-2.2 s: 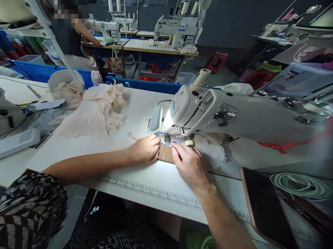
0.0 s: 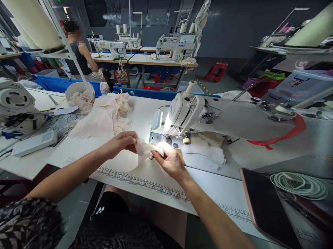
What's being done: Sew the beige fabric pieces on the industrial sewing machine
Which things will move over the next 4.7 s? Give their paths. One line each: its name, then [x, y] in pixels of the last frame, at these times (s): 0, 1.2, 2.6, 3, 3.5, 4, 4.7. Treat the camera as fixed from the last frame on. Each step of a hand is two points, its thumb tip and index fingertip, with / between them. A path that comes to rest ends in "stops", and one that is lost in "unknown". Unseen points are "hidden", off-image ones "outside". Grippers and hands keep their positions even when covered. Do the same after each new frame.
sheer beige fabric piece: [145, 151] [126, 159] [135, 158] [138, 153] [138, 153] [135, 146] [125, 144]
left hand: [138, 142]/[135, 144] [117, 149]/[115, 150] [156, 146]/[156, 147] [155, 144]/[155, 146] [155, 144]/[155, 145] [158, 144]/[158, 146] [158, 152]/[158, 152]
right hand: [154, 150]/[152, 154] [162, 149]/[161, 153] [164, 158]/[156, 151] [168, 159]/[157, 151] [171, 154]/[161, 147] [167, 154]/[160, 149] [183, 150]/[173, 143]

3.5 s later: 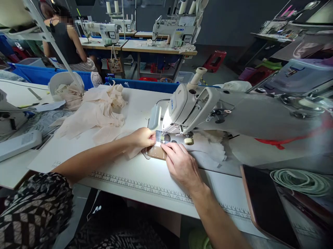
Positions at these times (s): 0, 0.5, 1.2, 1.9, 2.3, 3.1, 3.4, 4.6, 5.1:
sheer beige fabric piece: [133, 152] [130, 145] [119, 143] [115, 142] [116, 141] [113, 136] [121, 151] hidden hidden
left hand: [152, 142]/[152, 143] [155, 142]/[155, 144] [156, 151]/[155, 150] [157, 149]/[156, 148] [157, 150]/[156, 148] [149, 130]/[152, 129] [134, 136]/[129, 137] [107, 221]/[110, 221] [195, 150]/[200, 146]
right hand: [169, 153]/[158, 145] [165, 153]/[158, 147] [183, 148]/[172, 141] [178, 140]/[174, 144] [178, 136]/[180, 143] [169, 144]/[166, 147] [116, 183]/[125, 153] [178, 204]/[170, 198] [205, 146]/[202, 146]

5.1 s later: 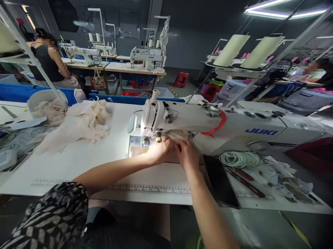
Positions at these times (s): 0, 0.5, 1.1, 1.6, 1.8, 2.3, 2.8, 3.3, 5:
sheer beige fabric piece: [174, 149] [170, 150] [173, 149] [177, 148] [168, 150] [126, 150] [111, 149] [116, 150] [134, 149]
left hand: [168, 148]/[171, 145] [166, 143]/[167, 143] [167, 145]/[168, 140] [172, 147]/[172, 149] [156, 151]/[153, 154] [120, 144]/[120, 145] [95, 132]/[96, 130] [110, 138]/[110, 141] [139, 150]/[139, 153]
right hand: [176, 145]/[174, 145] [176, 145]/[174, 147] [179, 147]/[177, 147] [181, 149]/[178, 147] [183, 146]/[177, 141] [177, 143]/[175, 141] [179, 142]/[174, 135] [144, 156]/[139, 152] [143, 156]/[141, 154]

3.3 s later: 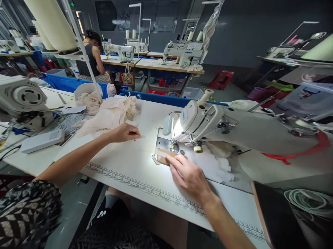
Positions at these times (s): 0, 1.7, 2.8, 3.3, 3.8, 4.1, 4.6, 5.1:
sheer beige fabric piece: [140, 149] [160, 152] [148, 142] [149, 140] [149, 140] [159, 150] [154, 152] [149, 153]
left hand: [139, 136]/[138, 139] [167, 156]/[166, 158] [168, 157]/[166, 157] [168, 158]/[167, 156] [167, 155]/[167, 154] [161, 144]/[161, 144] [160, 145]/[156, 149] [148, 140]/[145, 143]
right hand: [174, 163]/[166, 157] [171, 163]/[168, 159] [183, 157]/[178, 155] [185, 145]/[183, 155] [187, 146]/[186, 155] [183, 153]/[181, 157] [170, 157]/[168, 158] [163, 151]/[162, 150]

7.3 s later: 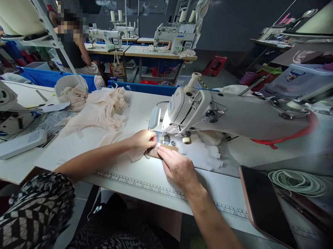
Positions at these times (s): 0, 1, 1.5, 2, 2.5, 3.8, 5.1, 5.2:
sheer beige fabric piece: [125, 152] [120, 143] [115, 144] [117, 143] [115, 142] [117, 139] [127, 200] [128, 206]
left hand: [155, 143]/[152, 144] [154, 142]/[154, 142] [153, 155]/[155, 153] [157, 151]/[154, 151] [158, 151]/[156, 150] [154, 137]/[156, 137] unknown
right hand: [167, 158]/[156, 151] [165, 155]/[157, 148] [166, 153]/[158, 148] [180, 147]/[174, 139] [175, 146]/[170, 143] [171, 145]/[167, 146] [144, 214]/[139, 210] [160, 210]/[152, 204]

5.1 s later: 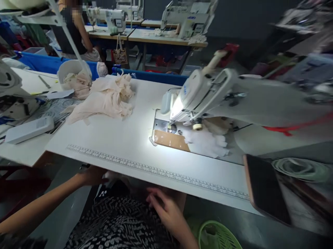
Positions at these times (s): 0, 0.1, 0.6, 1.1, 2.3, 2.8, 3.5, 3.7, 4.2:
sheer beige fabric piece: hidden hidden [205, 144] [204, 141] [191, 142] [145, 133] [153, 141] [151, 140] [139, 134]
right hand: [152, 195]/[146, 192] [169, 191]/[160, 186] [208, 138]/[204, 138] [212, 139]/[209, 141] [214, 142]/[212, 144] [220, 138]/[216, 138] [178, 142]/[171, 135] [169, 140]/[165, 133] [168, 140]/[165, 134]

